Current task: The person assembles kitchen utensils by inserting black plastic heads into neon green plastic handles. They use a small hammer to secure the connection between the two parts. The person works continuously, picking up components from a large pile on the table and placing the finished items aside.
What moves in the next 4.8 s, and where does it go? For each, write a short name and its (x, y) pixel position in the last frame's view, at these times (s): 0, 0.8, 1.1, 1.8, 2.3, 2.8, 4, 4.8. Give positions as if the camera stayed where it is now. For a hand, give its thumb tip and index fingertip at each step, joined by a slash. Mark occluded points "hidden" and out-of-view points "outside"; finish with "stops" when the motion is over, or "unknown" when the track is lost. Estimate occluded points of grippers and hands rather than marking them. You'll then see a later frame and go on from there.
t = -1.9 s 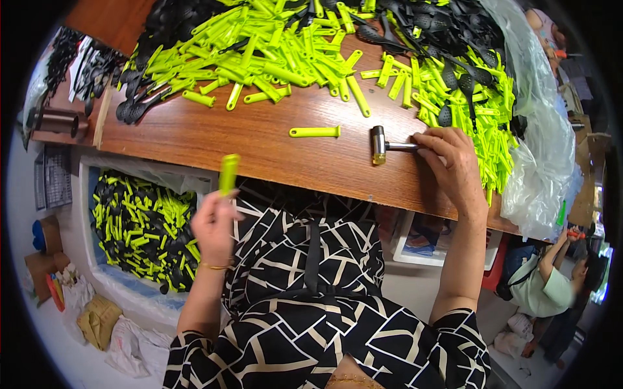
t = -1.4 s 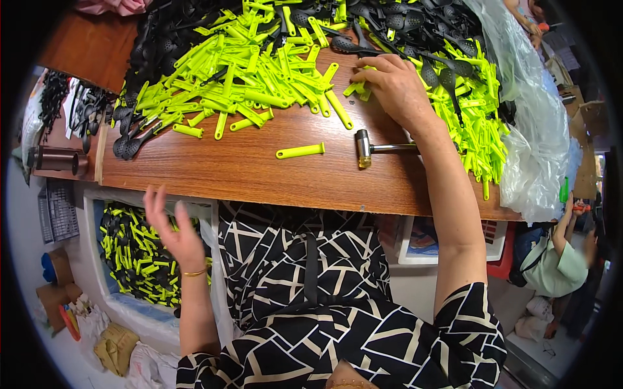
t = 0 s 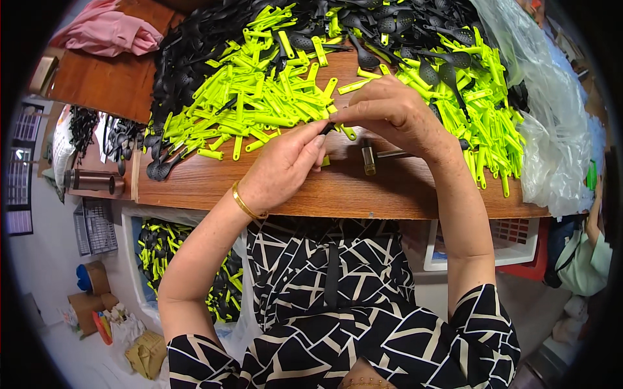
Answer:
small hammer: (394, 156) (394, 156) (394, 156) (394, 156) (394, 156) (394, 156) (333, 201) (322, 197)
black slotted spoon head: (325, 129) (299, 241) (306, 247) (306, 251) (306, 248) (305, 252) (303, 251) (307, 244)
neon green handle: (337, 117) (308, 191) (312, 194) (315, 194) (312, 212) (314, 193) (317, 192) (316, 187)
neon green handle cover: hidden (340, 123) (340, 123) (347, 124) (308, 211) (313, 194) (317, 192) (315, 187)
left hand: (322, 141)/(329, 128) (301, 224)/(312, 225) (308, 220)/(321, 222) (310, 220)/(321, 223) (312, 221)/(322, 223) (311, 216)/(322, 223) (302, 224)/(317, 219) (311, 221)/(314, 217)
right hand: (356, 123)/(338, 116) (318, 217)/(305, 212) (349, 119)/(349, 109) (351, 121)/(348, 112) (318, 209)/(312, 202) (320, 199)/(312, 179) (366, 193)/(346, 186) (368, 194)/(343, 186)

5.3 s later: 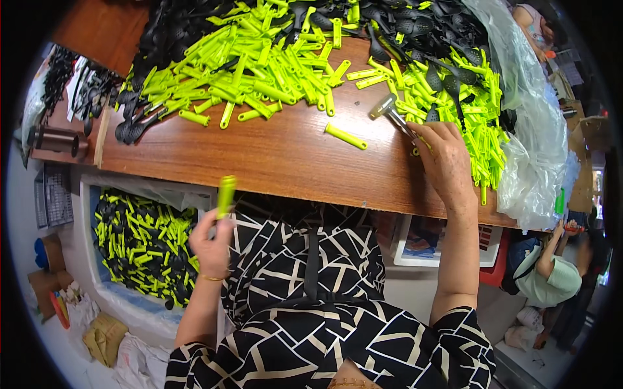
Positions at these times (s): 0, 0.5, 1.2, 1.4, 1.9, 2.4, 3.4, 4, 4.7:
small hammer: (401, 124) (427, 124) stops
neon green handle: (346, 136) (346, 136) (329, 151) (324, 147) (383, 66) (342, 79) (298, 168) (296, 177) (304, 191)
black slotted spoon head: (378, 49) (378, 49) (377, 49) (377, 48) (311, 39) (282, 67) (275, 207) (291, 235) (292, 219)
neon green handle cover: (372, 81) (368, 81) (368, 85) (368, 85) (368, 85) (368, 85) (368, 85) (341, 127) (301, 192)
left hand: (224, 217)/(226, 208) (159, 173)/(140, 158) (361, 45)/(369, 37) (372, 40)/(377, 41) (299, 33)/(304, 39) (272, 66)/(283, 71) (280, 183)/(300, 185) (296, 206)/(305, 207) (301, 206)/(308, 208)
right hand: (423, 140)/(415, 126) (381, 78)/(372, 76) (338, 139)/(336, 135) (332, 146)/(331, 137) (389, 63)/(382, 55) (346, 80)/(346, 73) (321, 166)/(319, 157) (356, 107)/(353, 97) (314, 191)/(304, 183)

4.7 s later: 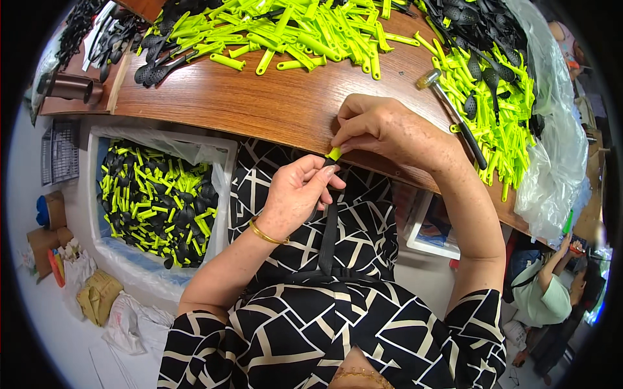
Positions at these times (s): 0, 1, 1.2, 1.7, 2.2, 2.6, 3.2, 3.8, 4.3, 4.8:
small hammer: (451, 112) (448, 94) (388, 148) (379, 146) (374, 147) (377, 145) (459, 118) stops
neon green handle: (335, 153) (344, 139) (344, 137) (348, 137) (346, 133) (349, 131) hidden hidden hidden hidden
black slotted spoon head: (317, 181) (318, 197) (319, 199) (319, 196) (325, 193) (326, 180) hidden hidden hidden hidden
neon green handle cover: (337, 151) (345, 139) (345, 137) (349, 138) (346, 133) (350, 131) hidden hidden hidden hidden
neon green handle: hidden hidden hidden hidden hidden hidden hidden (392, 53) (484, 29) (418, 37)
left hand: (331, 168)/(336, 172) (335, 168)/(342, 171) (335, 172)/(343, 169) (326, 165)/(341, 164) (337, 172)/(334, 170) (338, 164)/(336, 160) (156, 186)/(164, 188) (307, 33)/(317, 13) (412, 20)/(423, 17) (334, 12)/outside
right hand: (349, 153)/(339, 142) (455, 114)/(463, 109) (417, 158)/(401, 143) (404, 157)/(390, 142) (406, 159)/(386, 143) (409, 154)/(391, 139) (452, 75)/(454, 68) (397, 58)/(404, 52) (488, 38)/(485, 28) (418, 39)/(416, 30)

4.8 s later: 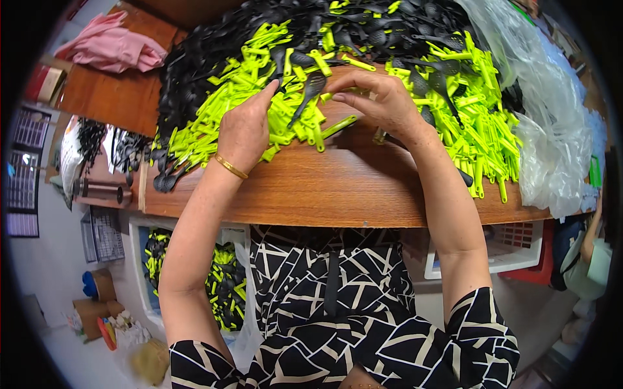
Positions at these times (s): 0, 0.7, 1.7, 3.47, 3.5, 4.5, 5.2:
small hammer: (397, 142) (397, 142) (397, 142) (397, 142) (397, 142) (331, 208) (338, 195)
black slotted spoon head: (275, 84) (292, 150) (297, 204) (307, 260) (307, 259) (311, 262) (313, 259)
neon green handle: (336, 94) (314, 135) (315, 186) (315, 218) (315, 215) (316, 205) (316, 206)
neon green handle cover: (339, 126) (339, 126) (339, 126) (314, 216) (315, 213) (314, 206) (314, 207)
left hand: (269, 104)/(279, 82) (291, 158)/(295, 141) (292, 194)/(309, 187) (311, 225)/(323, 231) (310, 224)/(322, 231) (315, 235)/(324, 229) (315, 236)/(319, 232)
right hand: (336, 96)/(332, 88) (322, 143)/(315, 138) (329, 181)/(318, 173) (318, 216)/(311, 205) (316, 215)/(309, 204) (373, 204)/(347, 196) (367, 202)/(347, 190)

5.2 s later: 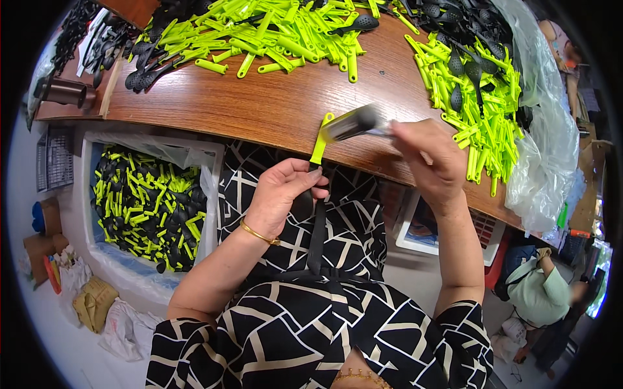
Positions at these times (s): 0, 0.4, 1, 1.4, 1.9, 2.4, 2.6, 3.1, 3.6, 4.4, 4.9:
small hammer: (382, 126) (357, 145) (411, 116) stops
black slotted spoon head: (305, 196) (305, 194) (193, 189) hidden hidden hidden hidden hidden hidden hidden hidden
neon green handle: (322, 138) (323, 134) (202, 159) hidden hidden hidden hidden hidden hidden hidden hidden
neon green handle cover: (322, 138) (323, 134) (203, 158) hidden hidden hidden hidden hidden hidden hidden hidden
black slotted spoon head: (358, 25) (358, 25) (358, 25) (358, 25) (368, 25) outside outside (367, 0) (373, 3) stops
neon green handle: hidden hidden hidden (403, 45) (430, 37) (427, 43) (422, 37) (417, 38) (426, 40) (426, 42) (425, 45)
left hand: (315, 171)/(317, 168) (317, 167)/(318, 162) (200, 176)/(203, 173) (164, 142)/(150, 127) (350, 37)/(355, 27) (364, 3)/outside outside (358, 2)/(362, 1) (363, 4)/outside (368, 7)/(374, 3) (371, 10)/(377, 6)
right hand: (397, 146)/(389, 126) (386, 150)/(370, 136) (438, 102)/(440, 93) (408, 50)/(411, 41) (426, 37)/(427, 32) (418, 38)/(420, 38) (415, 32)/(410, 18) (405, 30)/(405, 27) (418, 32)/(419, 20) (413, 37)/(415, 29) (413, 40)/(411, 34)

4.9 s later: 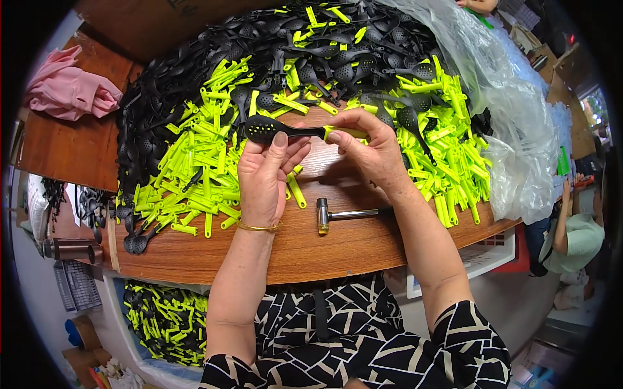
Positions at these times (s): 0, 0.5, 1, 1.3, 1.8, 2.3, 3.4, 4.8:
black slotted spoon head: (276, 130) (288, 160) (303, 197) (275, 164) (293, 168) (278, 161) (321, 167) (280, 306)
neon green handle: (346, 134) (359, 140) (328, 156) (265, 100) (286, 109) (259, 102) (332, 157) (265, 259)
neon green handle cover: hidden hidden hidden hidden hidden hidden (332, 158) (265, 259)
left hand: (279, 136)/(284, 122) (264, 137)/(296, 131) (321, 169)/(330, 162) (274, 132)/(275, 120) (292, 138)/(294, 127) (270, 129)/(273, 118) (327, 172)/(329, 156) (270, 281)/(284, 284)
right hand: (331, 137)/(328, 129) (341, 145)/(339, 135) (339, 163)/(328, 154) (357, 123)/(351, 109) (342, 132)/(340, 122) (365, 115)/(358, 107) (345, 156)/(335, 144) (375, 214)/(374, 206)

